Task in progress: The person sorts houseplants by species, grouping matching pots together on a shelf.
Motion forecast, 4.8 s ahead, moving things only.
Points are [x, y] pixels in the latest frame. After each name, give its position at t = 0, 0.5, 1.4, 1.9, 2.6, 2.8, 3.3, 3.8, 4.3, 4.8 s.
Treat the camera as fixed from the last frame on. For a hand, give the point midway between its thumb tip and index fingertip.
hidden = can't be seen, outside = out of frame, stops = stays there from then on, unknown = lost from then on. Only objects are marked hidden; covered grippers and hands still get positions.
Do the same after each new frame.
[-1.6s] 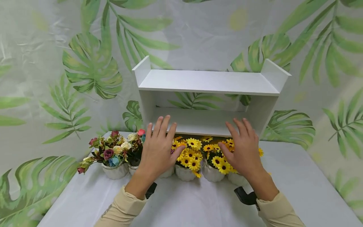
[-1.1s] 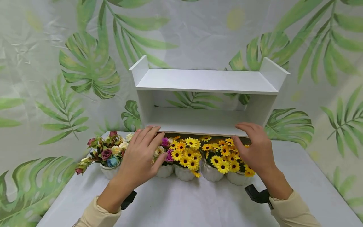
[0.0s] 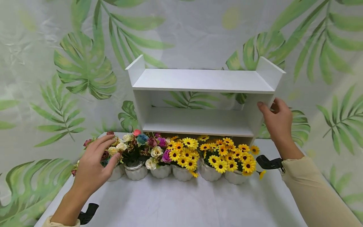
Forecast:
white pot of burgundy and cream roses: [112, 158] [112, 158] [112, 158] [110, 158] [106, 158] [107, 158] [98, 157] [79, 137] [109, 109] [142, 81]
left hand: [121, 147] [107, 159] [107, 166] [109, 163] [115, 158] [116, 157] [105, 159] [86, 137] [115, 112] [146, 87]

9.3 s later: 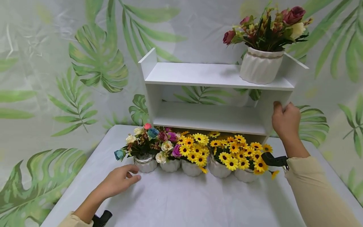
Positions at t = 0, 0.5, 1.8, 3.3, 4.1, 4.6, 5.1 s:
white pot of blue, cream and pink roses: [144, 151] [144, 151] [147, 151] [119, 126] [154, 60] [181, 31] [189, 37]
left hand: [145, 172] [140, 157] [149, 153] [123, 129] [160, 69] [183, 41] [192, 45]

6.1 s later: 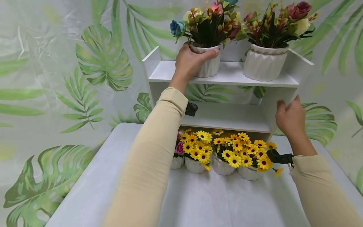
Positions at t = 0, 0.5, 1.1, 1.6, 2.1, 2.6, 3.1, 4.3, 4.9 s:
left hand: [206, 49] [206, 48] [184, 51] [159, 117] [155, 154] [168, 157] [175, 151] stops

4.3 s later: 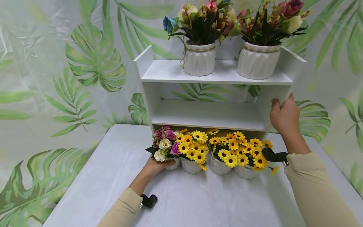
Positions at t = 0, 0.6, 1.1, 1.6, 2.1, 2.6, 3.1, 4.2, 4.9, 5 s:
white pot of purple and cream roses: [167, 149] [166, 150] [153, 148] [134, 130] [123, 117] [128, 64] [154, 28] [161, 37] stops
left hand: [174, 151] [172, 151] [158, 149] [141, 135] [132, 120] [137, 77] [163, 40] [170, 48] [167, 44] [166, 45]

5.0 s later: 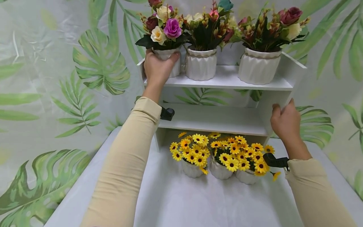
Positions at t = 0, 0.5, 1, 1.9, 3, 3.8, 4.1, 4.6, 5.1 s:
left hand: [169, 50] [169, 51] [161, 84] [180, 171] [193, 158] [199, 158] [200, 159] [200, 159] [194, 155]

